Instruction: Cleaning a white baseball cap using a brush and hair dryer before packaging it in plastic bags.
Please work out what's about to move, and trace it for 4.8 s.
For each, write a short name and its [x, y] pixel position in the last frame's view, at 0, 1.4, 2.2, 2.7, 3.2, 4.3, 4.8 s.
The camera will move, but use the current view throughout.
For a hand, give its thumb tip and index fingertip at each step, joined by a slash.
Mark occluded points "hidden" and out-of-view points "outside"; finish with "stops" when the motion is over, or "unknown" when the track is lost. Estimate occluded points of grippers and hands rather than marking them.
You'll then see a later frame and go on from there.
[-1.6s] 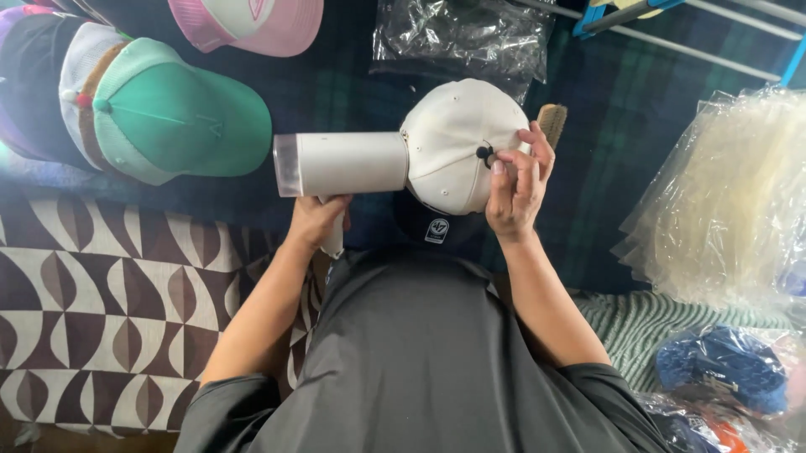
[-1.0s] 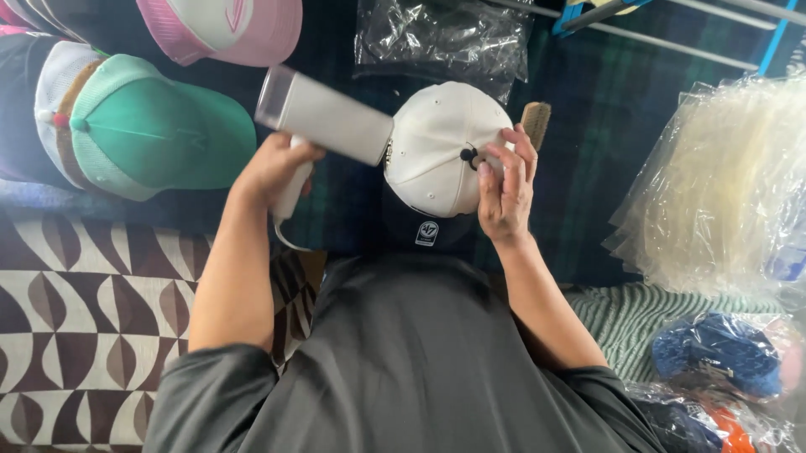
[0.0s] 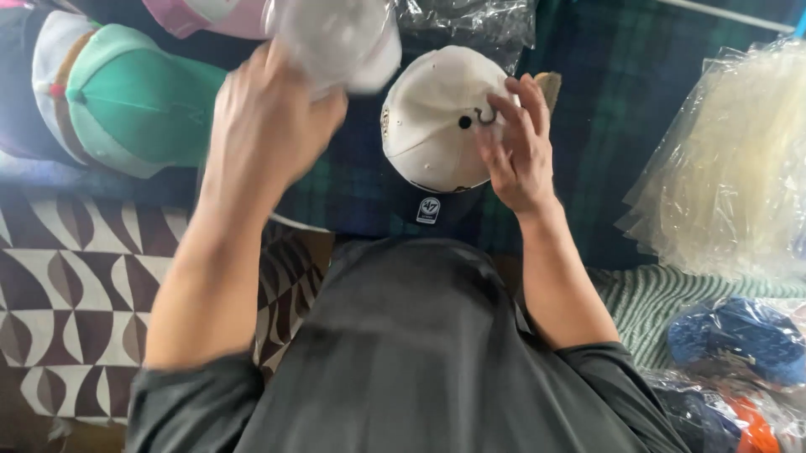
white handheld steamer (hair dryer style): [335, 38] [358, 207] [300, 158] [563, 200] [509, 221] [472, 250] [563, 203]
left hand: [326, 92]/[300, 59] [393, 214]/[383, 210] [316, 188]/[314, 195] [498, 267]/[508, 217] [471, 73]/[481, 53] [464, 66]/[478, 50] [460, 72]/[459, 68]
right hand: [484, 129]/[491, 99] [488, 112]/[480, 86] [504, 122]/[503, 97] [470, 256]/[485, 229] [491, 256]/[529, 235] [459, 285]/[497, 251] [525, 230]/[543, 206]

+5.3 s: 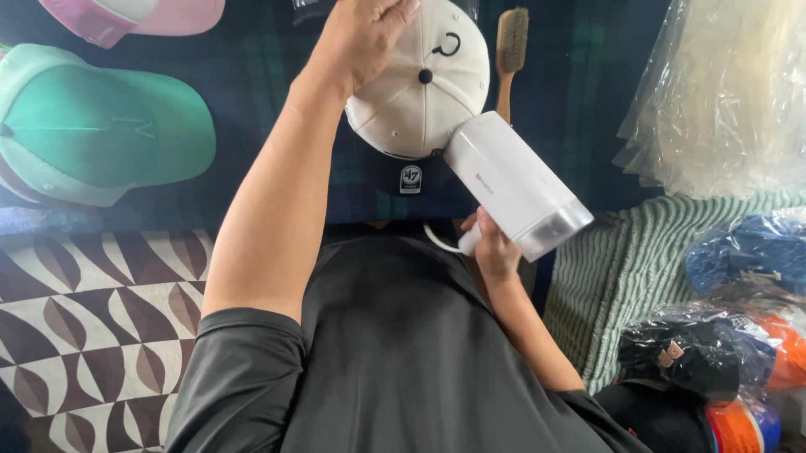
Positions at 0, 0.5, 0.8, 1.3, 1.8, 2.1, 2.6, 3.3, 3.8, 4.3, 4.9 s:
white handheld steamer (hair dryer style): [516, 185] [587, 61] [521, 123] [561, 78] [568, 114] [563, 48] [557, 74] [524, 61] [545, 131] [564, 74] outside
left hand: [413, 0]/outside outside outside outside outside/[462, 8] [421, 17]/[456, 17] [423, 22]/[456, 20] [434, 7]/[457, 14] [427, 19]/[456, 15] outside [415, 74]/[416, 75]
right hand: [482, 207]/[468, 226] [558, 105]/[575, 71] [516, 179]/[570, 117] [545, 116]/[546, 123] [560, 156]/[558, 131] [553, 108]/[573, 68] [558, 114]/[578, 60] [541, 121]/[569, 46] [523, 161]/[519, 151] [551, 111]/[550, 126] outside

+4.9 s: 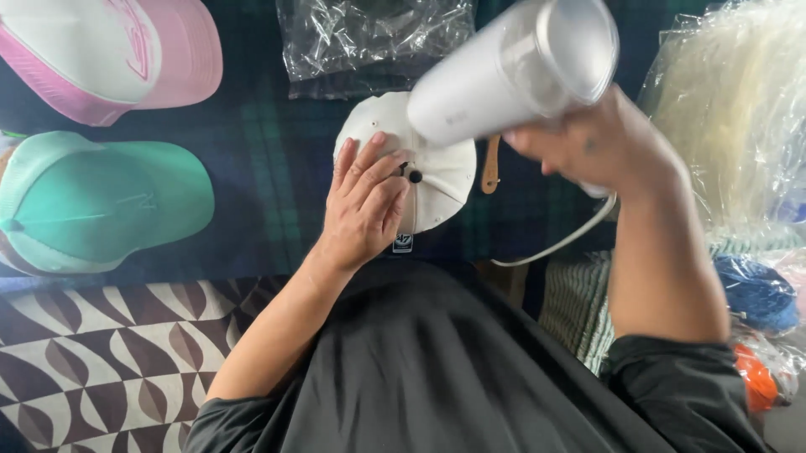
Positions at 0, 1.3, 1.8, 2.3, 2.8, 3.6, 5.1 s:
white handheld steamer (hair dryer style): [514, 69] [539, 174] [523, 112] [557, 187] [515, 103] [505, 98] [548, 145]
left hand: [405, 188]/[406, 185] [428, 125]/[424, 87] [437, 97]/[429, 99] [425, 77]/[435, 103] [416, 81]/[431, 105] [417, 100]/[414, 117] [416, 80]/[429, 99]
right hand: [511, 141]/[506, 83] [533, 210]/[524, 203] [523, 145]/[521, 158] [557, 228]/[540, 227] [519, 175]/[541, 160] [520, 170]/[542, 128] [536, 185]/[527, 174]

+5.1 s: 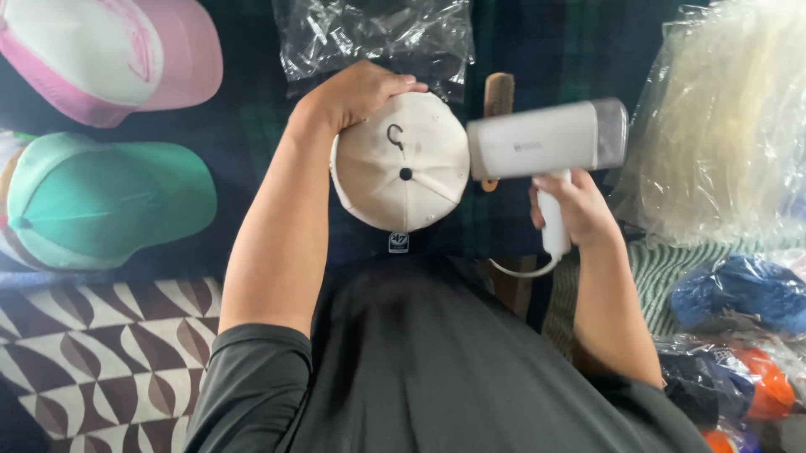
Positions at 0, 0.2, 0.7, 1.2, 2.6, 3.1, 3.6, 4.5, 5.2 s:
white handheld steamer (hair dryer style): [548, 140] [545, 175] [490, 142] [526, 77] [528, 220] [543, 181] [552, 198] [528, 166] [560, 195]
left hand: [412, 76]/[426, 95] [413, 76]/[427, 96] [405, 57]/[424, 98] [406, 61]/[425, 96] [397, 76]/[424, 87] unknown
right hand: [535, 180]/[528, 170] [543, 222]/[528, 219] [503, 205]/[517, 181] [529, 120]/[529, 130] [516, 259]/[528, 231] [514, 220]/[539, 174] [529, 227]/[542, 208] [526, 223]/[557, 159] [547, 243]/[564, 204]

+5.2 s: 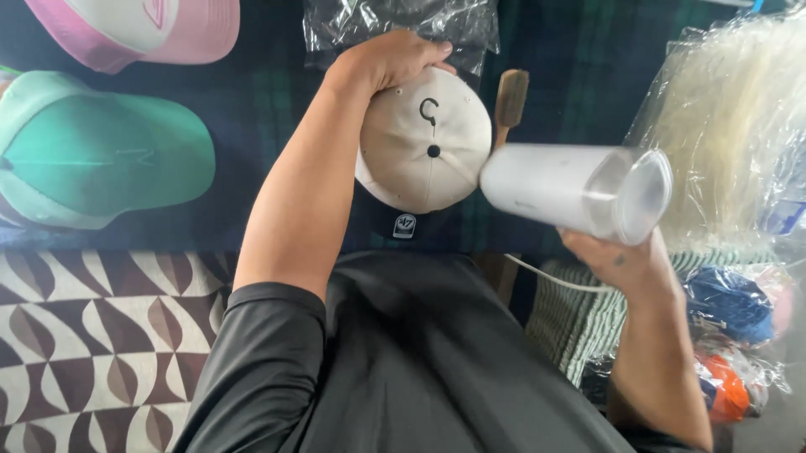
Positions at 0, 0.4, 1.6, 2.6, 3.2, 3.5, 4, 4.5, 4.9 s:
white handheld steamer (hair dryer style): [574, 189] [610, 231] [580, 109] [327, 254] [599, 159] [580, 146] [589, 162] stops
white baseball cap with dark brim: [422, 146] [422, 146] [422, 146] [422, 146] [422, 146] [422, 146] [426, 156] [441, 170] [440, 181]
left hand: [449, 44]/[449, 84] [431, 223]/[432, 182] [507, 140]/[457, 112] [358, 266]/[352, 272] [420, 274]/[424, 268] [341, 245]/[347, 238] [345, 159]/[346, 144] [360, 185]/[347, 157] [351, 204]/[328, 140]
right hand: [558, 234]/[576, 198] [507, 236]/[500, 237] [453, 165]/[453, 152] [419, 300]/[440, 248] [571, 194]/[593, 164] [553, 178]/[575, 155] [463, 197]/[472, 174] [466, 221]/[478, 188] [511, 201]/[545, 145]

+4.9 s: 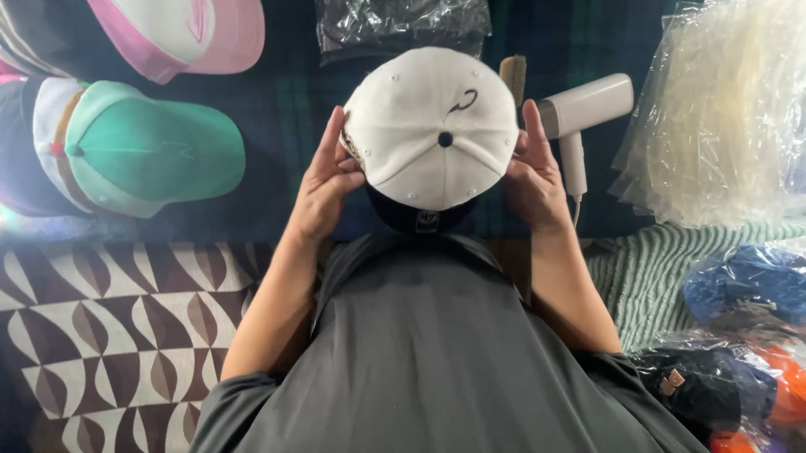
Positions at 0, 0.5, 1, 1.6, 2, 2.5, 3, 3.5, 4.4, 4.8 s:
white baseball cap with dark brim: [431, 136] [432, 170] [429, 192] [437, 245] [434, 198] [428, 155] [418, 153] [407, 154] [383, 147] [386, 133]
left hand: [358, 178]/[335, 120] [356, 183]/[354, 146] [368, 208]/[375, 151] [374, 210]/[384, 219] [362, 153]/[377, 156] [366, 110]/[400, 119] [334, 109]/[384, 108] [318, 125]/[384, 114] [275, 109]/[341, 80] [347, 168]/[414, 106]
right hand: [508, 169]/[534, 112] [530, 176]/[520, 134] [534, 186]/[513, 177] [561, 196]/[539, 207] [534, 176]/[519, 185] [480, 172]/[466, 175] [465, 162]/[451, 159] [470, 142]/[458, 131] [501, 136]/[495, 113] [498, 168]/[495, 110]

